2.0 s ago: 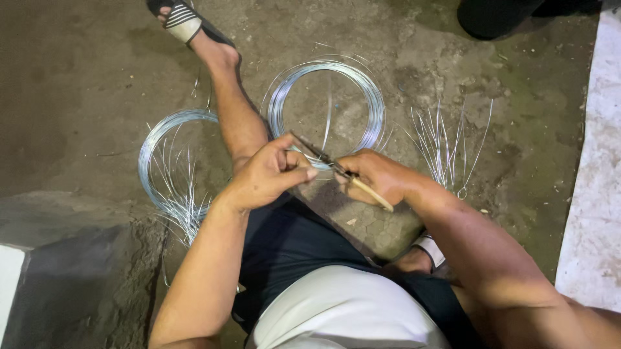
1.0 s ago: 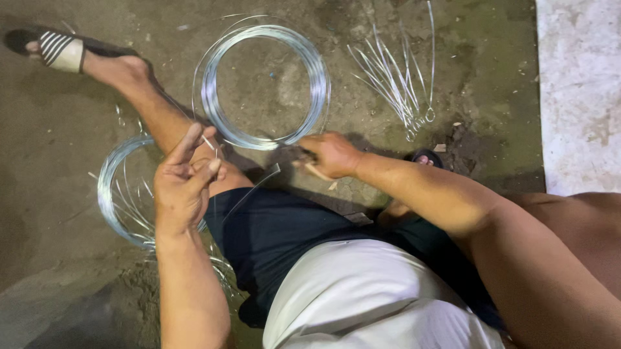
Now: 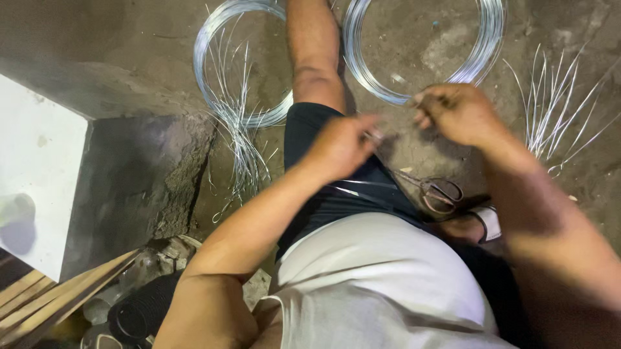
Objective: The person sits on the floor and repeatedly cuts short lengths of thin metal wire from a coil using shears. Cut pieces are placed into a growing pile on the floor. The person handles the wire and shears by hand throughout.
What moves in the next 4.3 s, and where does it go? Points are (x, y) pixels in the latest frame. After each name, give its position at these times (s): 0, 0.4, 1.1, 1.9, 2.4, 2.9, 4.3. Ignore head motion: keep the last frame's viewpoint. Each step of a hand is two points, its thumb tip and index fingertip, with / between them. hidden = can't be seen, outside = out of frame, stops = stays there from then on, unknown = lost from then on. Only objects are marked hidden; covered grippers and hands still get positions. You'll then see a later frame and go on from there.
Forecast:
short looped wire piece: (588, 144) (588, 144) (588, 144) (588, 144) (616, 111) hidden outside
long thin wire strand: hidden hidden (529, 250) (575, 239) (599, 228) outside outside
left hand: (375, 139)/(382, 119) (225, 113)/(216, 102) (563, 94)/(581, 82) (547, 164)/(561, 163) (538, 160)/(536, 159) (600, 146)/(607, 144) outside
right hand: (418, 97)/(411, 104) (517, 90)/(508, 84) (578, 284)/(588, 277) (574, 287)/(586, 268) (595, 272)/(605, 254) outside outside

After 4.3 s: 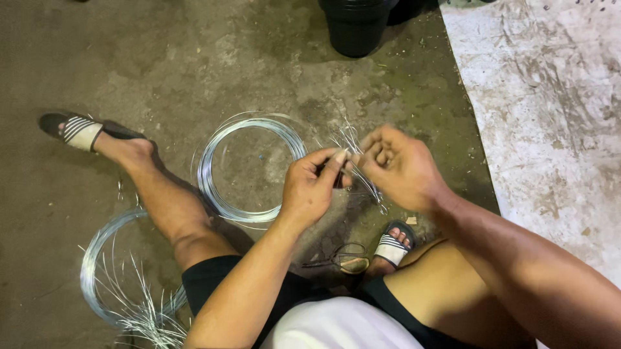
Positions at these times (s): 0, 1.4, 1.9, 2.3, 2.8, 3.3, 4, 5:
short looped wire piece: (344, 159) (319, 171) (310, 167) (314, 165) (319, 175) (331, 181) (341, 184) (330, 173)
long thin wire strand: (355, 155) (335, 158) (327, 163) (329, 159) (329, 169) (338, 175) (345, 181) (336, 170)
left hand: (343, 158)/(354, 159) (317, 180)/(315, 169) (311, 172)/(310, 165) (316, 173)/(316, 165) (321, 182)/(319, 173) (327, 186)/(328, 178) (331, 193)/(335, 185) (326, 181)/(327, 173)
right hand: (361, 164)/(359, 160) (352, 147)/(341, 163) (342, 174)/(341, 170) (338, 167)/(338, 160) (339, 192)/(340, 185) (338, 177)/(333, 178) (351, 174)/(349, 170) (341, 173)/(344, 171)

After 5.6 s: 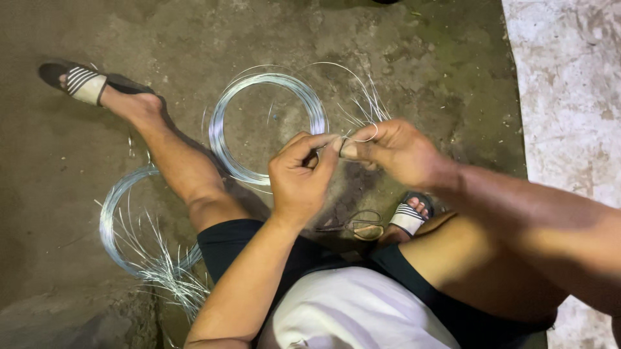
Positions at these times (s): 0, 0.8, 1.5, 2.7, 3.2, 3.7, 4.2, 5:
short looped wire piece: (341, 141) (345, 137) (343, 150) (340, 151) (354, 164) (343, 156) (350, 162) (335, 148)
long thin wire strand: (357, 136) (349, 133) (347, 145) (344, 149) (352, 157) (347, 154) (349, 157) (342, 146)
left hand: (339, 146)/(338, 137) (341, 147)/(339, 138) (337, 155)/(339, 148) (336, 157)/(338, 155) (346, 181)/(350, 167) (336, 165)/(336, 159) (342, 179)/(344, 166) (327, 146)/(335, 134)
right hand: (352, 152)/(343, 154) (357, 144)/(365, 144) (353, 158)/(356, 146) (353, 158)/(357, 148) (358, 160)/(364, 176) (355, 162)/(355, 149) (358, 170)/(363, 179) (352, 158)/(353, 149)

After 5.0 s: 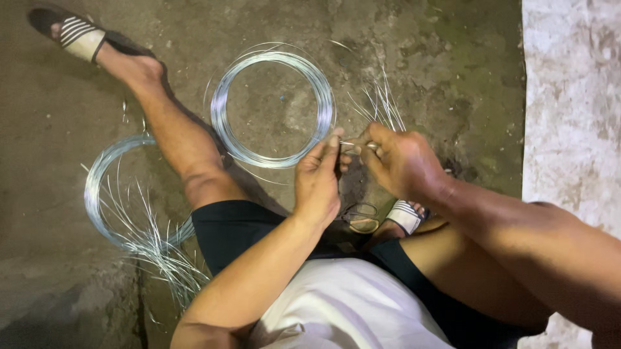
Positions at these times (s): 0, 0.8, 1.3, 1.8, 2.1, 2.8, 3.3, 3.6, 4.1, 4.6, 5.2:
metal shears with loop handles: (356, 218) (356, 218) (356, 218) (356, 215) (355, 212) (310, 147) (309, 153) (308, 169) (305, 171) (352, 212) (355, 212)
short looped wire piece: (347, 143) (327, 148) (256, 179) (252, 199) (254, 207) (256, 206) (259, 208) (277, 202) (287, 200) (274, 217) hidden
long thin wire strand: (354, 142) (361, 163) (265, 108) (263, 140) (268, 134) (283, 137) (285, 138) (281, 152) (277, 134) (282, 167) (317, 134)
left hand: (339, 141)/(348, 130) (303, 81)/(313, 77) (262, 133)/(275, 136) (260, 167)/(270, 172) (262, 181)/(272, 184) (270, 187)/(280, 190) (273, 190)/(281, 195) (255, 174)/(268, 143) (252, 150)/(283, 142) (273, 168)/(278, 159) (300, 194)/(293, 173)
right hand: (363, 156)/(366, 146) (380, 188)/(385, 191) (411, 227)/(395, 199) (369, 215)/(362, 204) (368, 213)/(358, 204) (323, 170)/(314, 163) (318, 173)/(319, 166) (320, 186)/(317, 179) (317, 189)/(317, 184) (357, 218)/(358, 205) (308, 156)/(307, 156)

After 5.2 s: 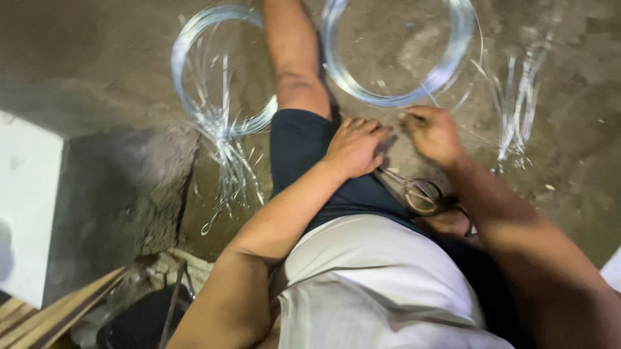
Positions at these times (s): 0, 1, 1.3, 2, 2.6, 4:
short looped wire piece: hidden hidden hidden (486, 158) (550, 241) (576, 114)
long thin wire strand: (429, 97) hidden hidden outside outside (603, 115)
left hand: (378, 156)/(381, 130) (275, 110)/(274, 100) (426, 167)/(441, 156) (478, 179)/(484, 173) (538, 242)/(572, 232) (552, 119)/(562, 112)
right hand: (405, 118)/(404, 117) (505, 76)/(510, 80) unknown

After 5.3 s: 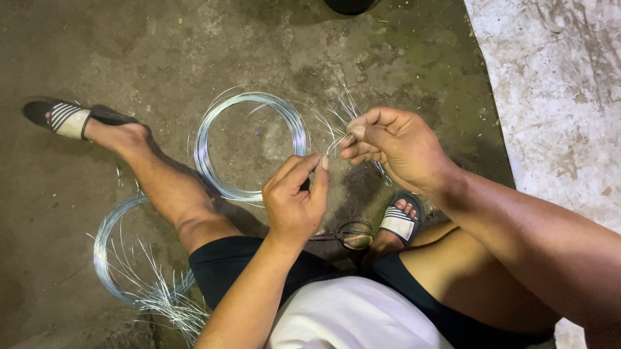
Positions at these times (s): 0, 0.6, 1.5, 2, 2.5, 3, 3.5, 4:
short looped wire piece: (330, 151) (330, 156) (344, 174) (325, 158) (337, 163) (338, 167) (320, 156) (322, 153)
long thin wire strand: (342, 139) (340, 144) (359, 169) (337, 146) (353, 157) (335, 154) (329, 149) (330, 147)
left hand: (326, 164)/(322, 155) (326, 165)/(327, 158) (336, 183)/(337, 174) (321, 164)/(319, 158) (329, 176)/(329, 167) (329, 182)/(332, 171) (318, 162)/(315, 153) (320, 163)/(316, 154)
right hand: (362, 127)/(352, 130) (353, 140)/(351, 141) (348, 158)/(342, 153) (343, 177)/(338, 171) (344, 164)/(338, 162) (350, 158)/(342, 155) (332, 163)/(326, 164) (338, 161)/(335, 156)

